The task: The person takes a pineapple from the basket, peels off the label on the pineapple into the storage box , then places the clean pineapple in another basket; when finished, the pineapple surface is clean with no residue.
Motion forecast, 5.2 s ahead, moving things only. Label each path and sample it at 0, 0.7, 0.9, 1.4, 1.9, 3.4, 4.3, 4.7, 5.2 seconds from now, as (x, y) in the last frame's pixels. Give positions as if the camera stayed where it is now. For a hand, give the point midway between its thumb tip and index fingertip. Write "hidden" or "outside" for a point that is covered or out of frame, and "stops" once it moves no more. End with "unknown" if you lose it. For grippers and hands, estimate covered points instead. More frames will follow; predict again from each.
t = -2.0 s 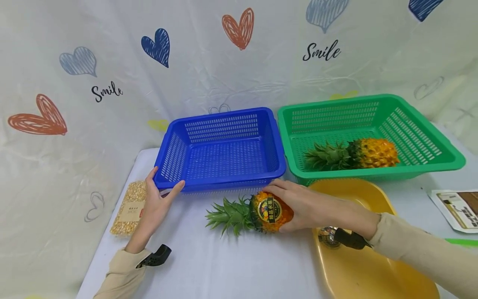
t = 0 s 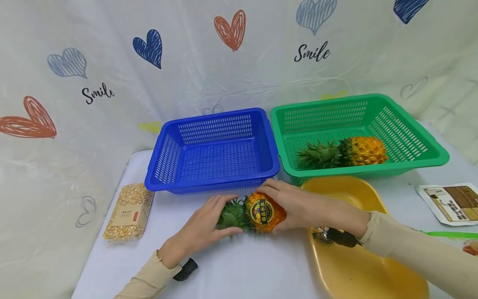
round black and gold label: (262, 213) (262, 213) (260, 213) (261, 212) (260, 210) (292, 198) (342, 214) (345, 219) (349, 224)
right hand: (269, 211) (265, 204) (262, 213) (262, 215) (263, 211) (285, 211) (344, 213) (346, 215) (352, 221)

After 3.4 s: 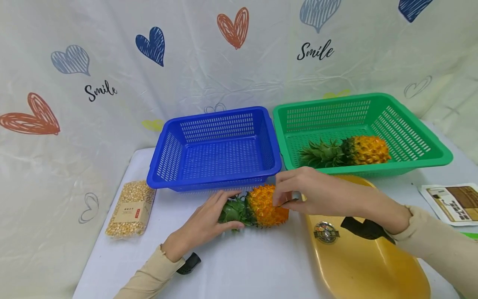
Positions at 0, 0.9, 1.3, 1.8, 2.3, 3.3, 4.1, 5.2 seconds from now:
orange pineapple with green crown: (258, 208) (259, 207) (259, 207) (258, 207) (258, 206) (259, 207) (259, 213) (259, 218)
round black and gold label: (294, 197) (344, 214) (347, 218) (350, 223) stops
right hand: (287, 210) (346, 212) (348, 214) (354, 220) (354, 224) (342, 217) (266, 213) (270, 222)

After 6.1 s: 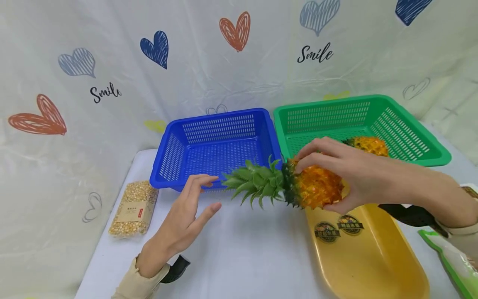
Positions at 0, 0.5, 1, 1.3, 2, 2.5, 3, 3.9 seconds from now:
orange pineapple with green crown: (302, 184) (356, 130) (356, 112) (350, 112) (346, 118) (340, 121) (338, 127) hidden
left hand: (227, 192) (267, 199) (303, 179) (305, 168) (306, 160) stops
right hand: (316, 193) (373, 135) (368, 119) (368, 117) (359, 124) (353, 127) (351, 131) unknown

